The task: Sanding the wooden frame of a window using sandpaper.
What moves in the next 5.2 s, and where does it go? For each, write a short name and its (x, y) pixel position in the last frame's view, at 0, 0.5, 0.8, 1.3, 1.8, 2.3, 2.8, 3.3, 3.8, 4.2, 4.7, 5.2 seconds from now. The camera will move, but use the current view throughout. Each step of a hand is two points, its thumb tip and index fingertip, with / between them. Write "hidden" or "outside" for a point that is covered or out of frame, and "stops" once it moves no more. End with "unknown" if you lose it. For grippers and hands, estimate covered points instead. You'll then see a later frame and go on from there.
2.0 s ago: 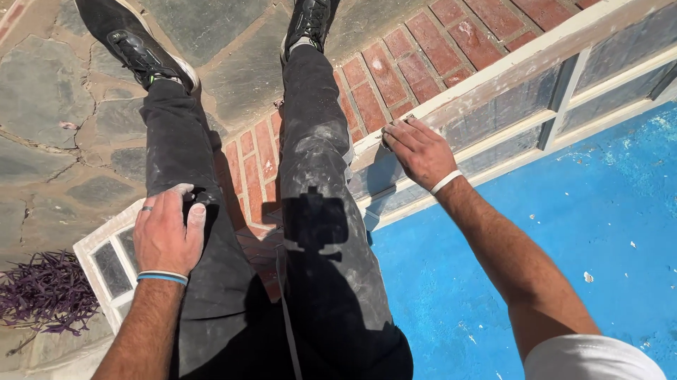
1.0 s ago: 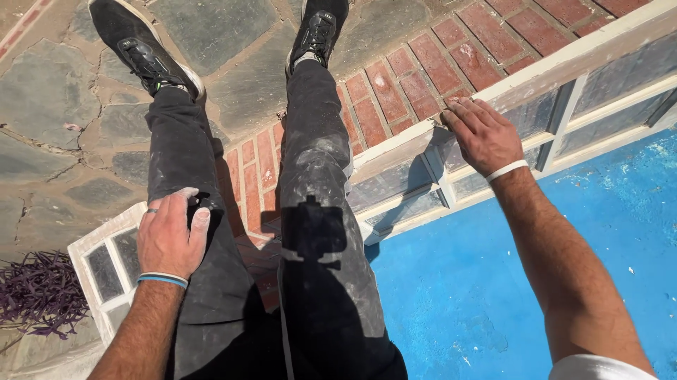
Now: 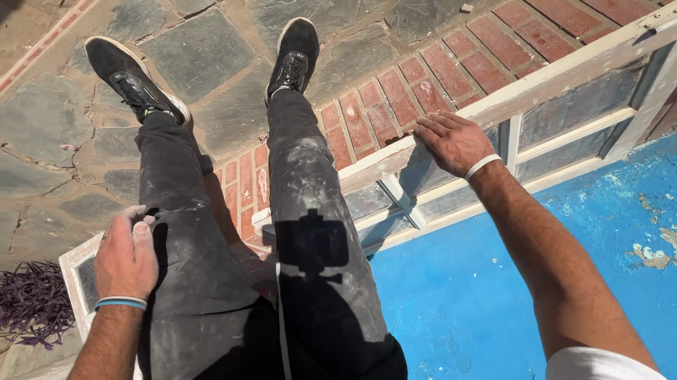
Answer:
small folded piece of sandpaper: (419, 135) (428, 123) (371, 166) (449, 126) (502, 103) (472, 106) (409, 139) (438, 129) (509, 92) (507, 92) (429, 127) (401, 144)
left hand: (150, 220)/(145, 208) (136, 238)/(147, 218) (108, 249)/(124, 228) (87, 282)/(110, 265) (134, 258)/(149, 242) (154, 241)/(166, 230) (148, 237)/(163, 226) (138, 238)/(155, 223) (147, 225)/(164, 213) (128, 221)/(149, 208) (144, 224)/(162, 210) (131, 238)/(148, 220)
right hand: (422, 143)/(414, 125) (416, 147)/(410, 126) (397, 167)/(391, 147) (451, 146)/(444, 126) (479, 124)/(478, 105) (461, 126)/(463, 106) (436, 142)/(433, 121) (459, 135)/(456, 112) (480, 116)/(481, 95) (482, 113)/(485, 92) (448, 135)/(450, 112) (430, 144)/(430, 121)

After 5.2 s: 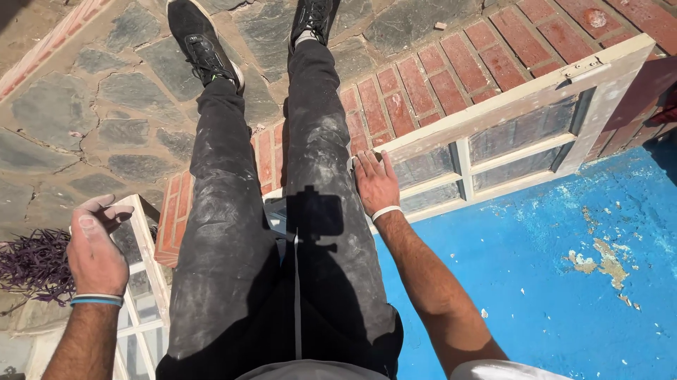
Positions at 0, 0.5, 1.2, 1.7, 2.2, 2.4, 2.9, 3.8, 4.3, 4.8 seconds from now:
small folded piece of sandpaper: (355, 161) (429, 132) (380, 165) (464, 124) (415, 147) (392, 157) (459, 226) (478, 165) (492, 171) (507, 165)
left hand: (84, 219)/(106, 205) (86, 234)/(107, 221) (102, 239)/(123, 225) (83, 252)/(108, 241) (95, 238)/(115, 226) (146, 197)/(149, 185) (449, 227)/(443, 214) (477, 173)/(475, 171) (492, 173)/(498, 168) (490, 173)/(498, 167)
right hand: (381, 164)/(383, 144) (424, 149)/(428, 132) (405, 161)/(409, 142) (442, 142)/(445, 125) (419, 156)/(421, 143) (396, 171)/(392, 165) (484, 234)/(474, 219) (491, 199)/(488, 193) (486, 197)/(488, 209) (483, 196)/(487, 209)

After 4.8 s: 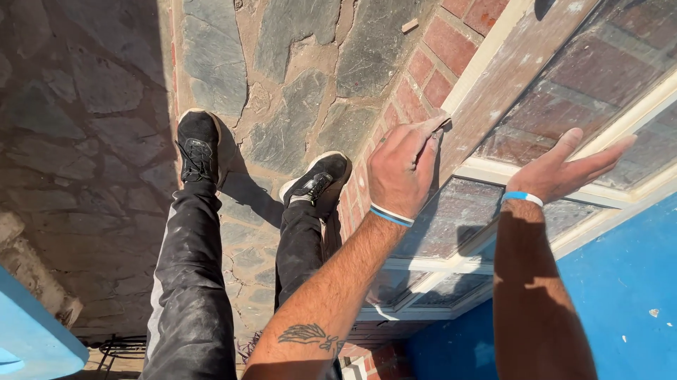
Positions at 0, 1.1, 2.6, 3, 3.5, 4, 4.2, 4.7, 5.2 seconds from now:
small folded piece of sandpaper: (440, 125) (478, 79) (507, 46) (514, 31) (441, 127) (437, 126) (479, 73) (422, 152) (471, 79)
left hand: (421, 161)/(424, 143) (453, 133)/(458, 110) (476, 94)/(485, 66) (476, 96)/(483, 69) (444, 131)/(452, 107) (449, 119)/(457, 94) (459, 113)/(463, 91) (437, 145)/(442, 120) (447, 119)/(453, 92)
right hand: (578, 137)/(629, 144) (583, 139)/(629, 144) (574, 147)/(618, 152) stops

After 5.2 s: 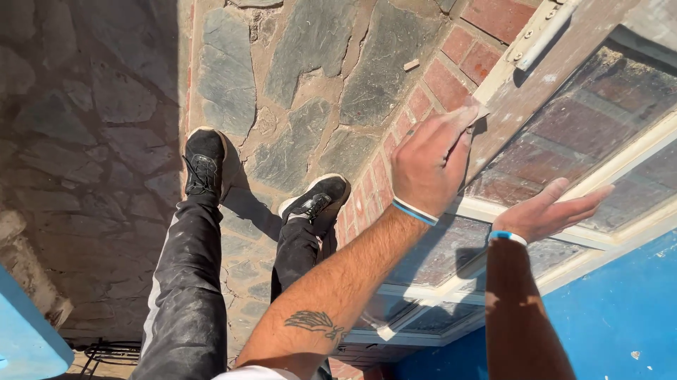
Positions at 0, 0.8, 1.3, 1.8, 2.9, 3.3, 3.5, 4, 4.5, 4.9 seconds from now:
small folded piece of sandpaper: (474, 113) (497, 94) (465, 133) (464, 142) (437, 178) (397, 177) (413, 135) (393, 161) (405, 165) (381, 153)
left hand: (449, 148)/(457, 124) (463, 142)/(468, 119) (458, 151)/(463, 124) (475, 148)/(476, 93) (439, 179)/(449, 152) (396, 191)/(409, 170) (391, 182)/(400, 146) (387, 224)/(385, 178) (404, 164)/(404, 149) (392, 131)/(395, 135)
right hand: (568, 174)/(612, 180) (567, 179)/(609, 185) (569, 177)/(611, 184) (570, 169)/(615, 176) (570, 178)/(613, 183) (552, 198)/(593, 198) (530, 204)/(566, 202) (531, 201)/(563, 193) stops

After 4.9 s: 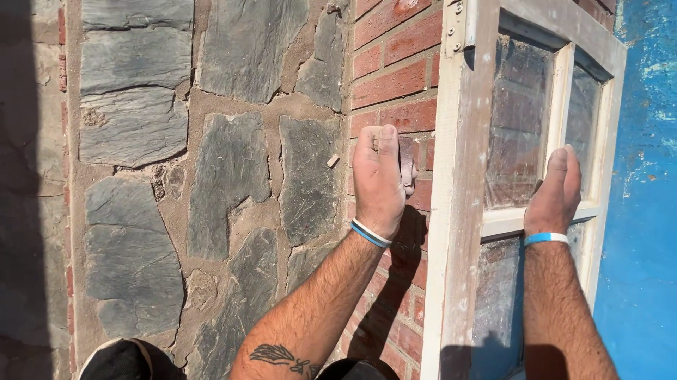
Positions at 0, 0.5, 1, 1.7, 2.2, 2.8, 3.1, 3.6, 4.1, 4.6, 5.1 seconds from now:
small folded piece of sandpaper: (406, 166) (432, 167) (426, 141) (430, 160) (422, 177) (420, 179) (411, 218) (425, 112) (414, 185) (411, 183) (421, 129)
left hand: (412, 126)/(411, 140) (449, 160)/(429, 157) (441, 157)/(421, 159) (451, 162)/(431, 163) (442, 172)/(425, 178) (435, 168)/(425, 182) (432, 185)/(421, 194) (437, 116)/(429, 135) (425, 154)/(421, 168) (428, 152)/(423, 170) (442, 142)/(419, 154)
right hand: (566, 147)/(569, 141) (565, 149)/(569, 143) (557, 155)/(565, 148) (552, 161)/(563, 150) (550, 169)/(559, 156) (545, 169)/(555, 158) unknown

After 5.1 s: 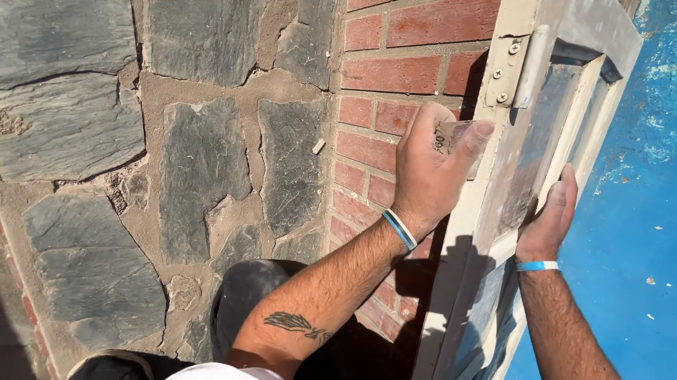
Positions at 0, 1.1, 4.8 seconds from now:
small folded piece of sandpaper: (458, 142) (437, 310) (464, 318)
left hand: (483, 167)/(450, 171) (446, 315)/(433, 305) outside/(456, 354)
right hand: (562, 188)/(564, 166) (603, 187)/(580, 160) unknown

